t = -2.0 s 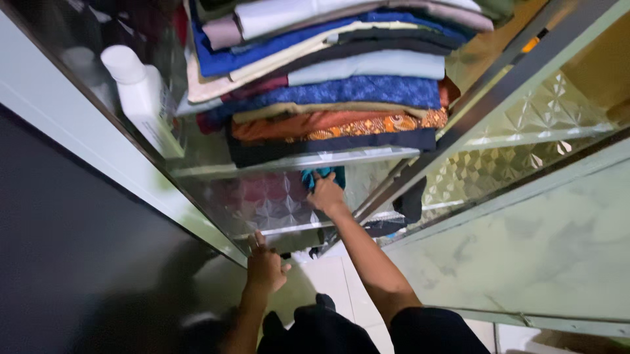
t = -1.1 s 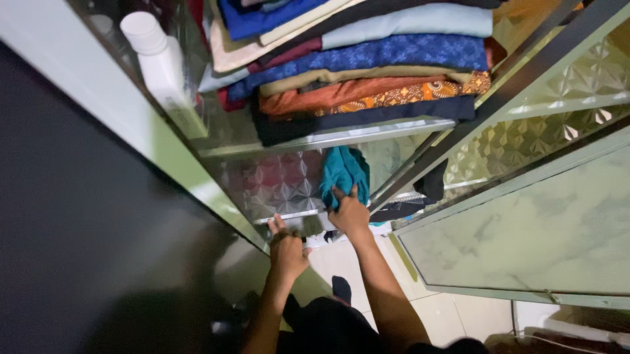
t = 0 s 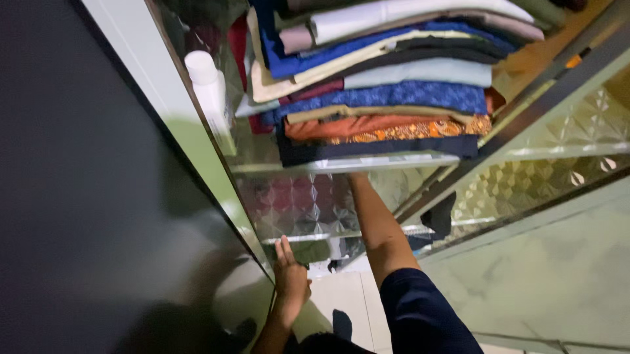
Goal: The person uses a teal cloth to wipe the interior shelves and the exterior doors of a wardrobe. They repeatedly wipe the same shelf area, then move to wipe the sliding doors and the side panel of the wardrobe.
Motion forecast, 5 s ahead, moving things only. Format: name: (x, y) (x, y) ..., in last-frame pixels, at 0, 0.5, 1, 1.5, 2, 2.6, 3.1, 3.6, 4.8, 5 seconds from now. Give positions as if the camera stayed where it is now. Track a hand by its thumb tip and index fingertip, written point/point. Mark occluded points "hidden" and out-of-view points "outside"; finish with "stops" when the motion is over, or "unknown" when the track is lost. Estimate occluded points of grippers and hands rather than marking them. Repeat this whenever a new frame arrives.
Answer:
teal cloth: hidden (357, 190) (292, 211) (347, 195) (271, 187) (319, 202) (364, 216) (289, 196) (362, 200) (315, 204)
left hand: (309, 283)/(297, 277) (311, 280)/(298, 270) (309, 277)/(297, 260) (308, 281)/(296, 273) (311, 282)/(303, 271) (312, 283)/(301, 279) (314, 284)/(300, 275) (316, 277)/(302, 262) (316, 280)/(301, 276) (316, 283)/(304, 278)
right hand: (340, 158)/(344, 145) (342, 226)/(349, 199) (299, 255)/(287, 230) (326, 231)/(329, 206) (280, 200)/(276, 179) (338, 171)/(344, 150) (346, 255)/(351, 226) (284, 231)/(276, 206) (342, 236)/(350, 207) (298, 248)/(297, 216)

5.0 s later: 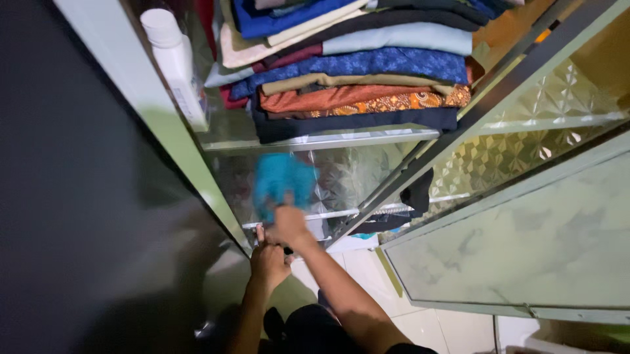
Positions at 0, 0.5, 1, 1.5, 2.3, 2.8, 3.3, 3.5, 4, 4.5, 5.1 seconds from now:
teal cloth: (283, 183) (330, 180) (282, 179) (271, 173) (253, 164) (329, 170) (322, 258) (379, 287) (460, 278) (415, 179) (398, 184)
small folded black garment: (417, 193) (417, 193) (417, 193) (417, 193) (417, 193) (417, 193) (417, 193) (417, 193) (429, 187) (361, 216) (337, 174)
left hand: (290, 260)/(278, 257) (293, 265)/(276, 258) (292, 266)/(277, 246) (292, 261)/(274, 238) (280, 256)/(270, 248) (280, 253)/(268, 245) (293, 229)/(290, 225) (363, 238)/(362, 231) (427, 207)/(431, 202) (345, 237)/(347, 227) (348, 195)/(340, 177)
right hand: (269, 229)/(266, 196) (318, 218)/(322, 187) (276, 201)/(279, 190) (247, 171)/(247, 162) (245, 199)/(232, 182) (319, 206)/(317, 183) (346, 274)/(341, 262) (409, 294)/(396, 283) (496, 303)/(482, 285) (416, 211)/(413, 196) (384, 193)/(390, 165)

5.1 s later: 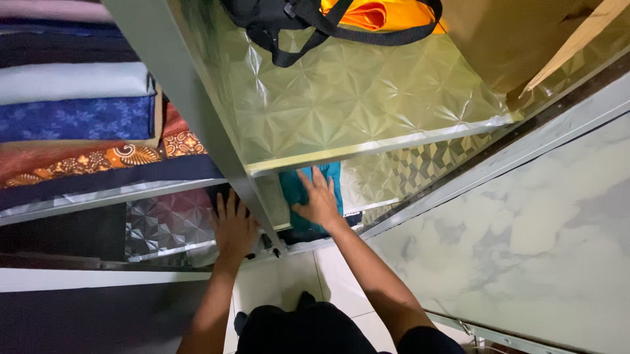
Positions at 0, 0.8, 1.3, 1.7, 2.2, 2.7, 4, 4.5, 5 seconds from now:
teal cloth: (311, 195) (354, 170) (376, 157) (374, 177) (278, 186) (277, 178) hidden (369, 171) (305, 204)
left hand: (252, 216)/(241, 197) (257, 220)/(247, 198) (259, 218)/(249, 200) (261, 215)/(240, 191) (282, 200)/(264, 183) (281, 204)/(270, 192) (272, 212)/(255, 180) (275, 215)/(256, 185) (273, 217)/(254, 186)
right hand: (295, 208)/(300, 173) (312, 141)/(318, 125) (344, 153)/(353, 134) (360, 198)/(366, 181) (283, 175)/(280, 160) (267, 169)/(273, 155) (324, 159)/(331, 140) (354, 204)/(363, 182) (317, 242)/(309, 217)

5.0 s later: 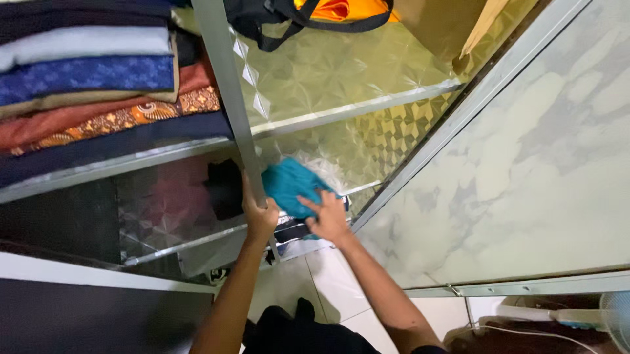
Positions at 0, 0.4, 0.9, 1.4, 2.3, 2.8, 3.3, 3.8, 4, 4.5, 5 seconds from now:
teal cloth: (295, 187) (344, 173) (408, 197) (307, 109) (292, 190) (351, 158) (401, 198) (496, 218) (554, 200) outside (514, 195)
left hand: (267, 198)/(247, 169) (265, 200)/(246, 171) (265, 199)/(246, 171) (262, 199)/(243, 168) (264, 202)/(245, 171) (266, 197)/(238, 176) (270, 200)/(244, 182) (272, 190)/(247, 184) (316, 223)/(290, 217) (474, 178)/(466, 137) (453, 170)/(458, 141)
right hand: (310, 221)/(300, 199) (333, 207)/(336, 189) (417, 245)/(416, 218) (306, 178)/(304, 128) (284, 218)/(284, 192) (335, 178)/(340, 151) (401, 231)/(391, 210) (485, 248)/(476, 229) (540, 245)/(538, 226) outside (514, 230)/(507, 218)

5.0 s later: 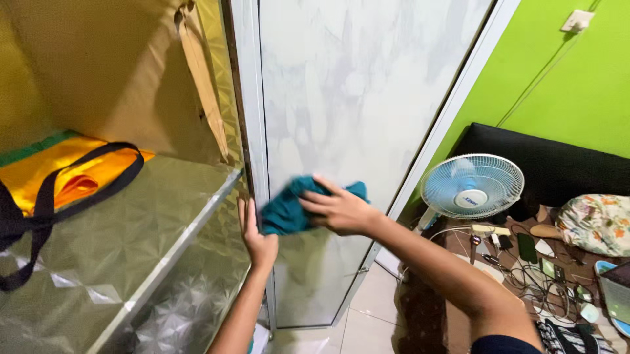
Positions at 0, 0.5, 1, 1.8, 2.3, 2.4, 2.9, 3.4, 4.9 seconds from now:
teal cloth: (303, 205) (377, 50) (397, 73) (379, 139) (337, 222) (397, 210) (415, 248) (326, 339) (140, 222)
marble-patterned wardrobe door: (349, 133) (349, 133) (349, 133) (349, 133) (349, 133) (349, 133) (353, 164) (272, 224) (132, 226)
left hand: (267, 217)/(250, 199) (266, 218)/(250, 200) (265, 216)/(249, 200) (261, 216)/(250, 199) (262, 219)/(251, 197) (266, 222)/(252, 198) (344, 248)/(300, 217) (307, 331)/(286, 308) outside
right hand: (323, 222)/(314, 220) (347, 104)/(353, 71) (382, 91)/(404, 59) (354, 162)/(367, 144) (330, 237)/(335, 217) (384, 218)/(403, 206) (421, 239)/(421, 210) outside/(332, 325) (138, 274)/(124, 233)

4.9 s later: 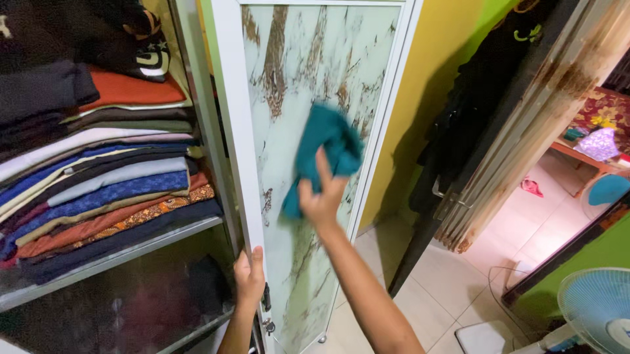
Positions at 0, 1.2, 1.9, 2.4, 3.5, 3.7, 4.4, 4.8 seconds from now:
teal cloth: (325, 152) (321, 274) (303, 317) (325, 207) (316, 278) (317, 316) outside outside
marble-patterned wardrobe door: (310, 162) (311, 196) (310, 207) (304, 193) (304, 163) (300, 165) (263, 235) (263, 235)
left hand: (258, 248)/(263, 242) (268, 250)/(271, 242) (265, 249)/(273, 242) (270, 251)/(273, 244) (265, 251)/(270, 246) (265, 256)/(269, 251) outside outside
right hand: (307, 181)/(316, 153) (319, 257)/(335, 249) (304, 330)/(293, 311) (316, 228)/(323, 213) (310, 271)/(320, 259) (314, 312)/(322, 298) outside outside

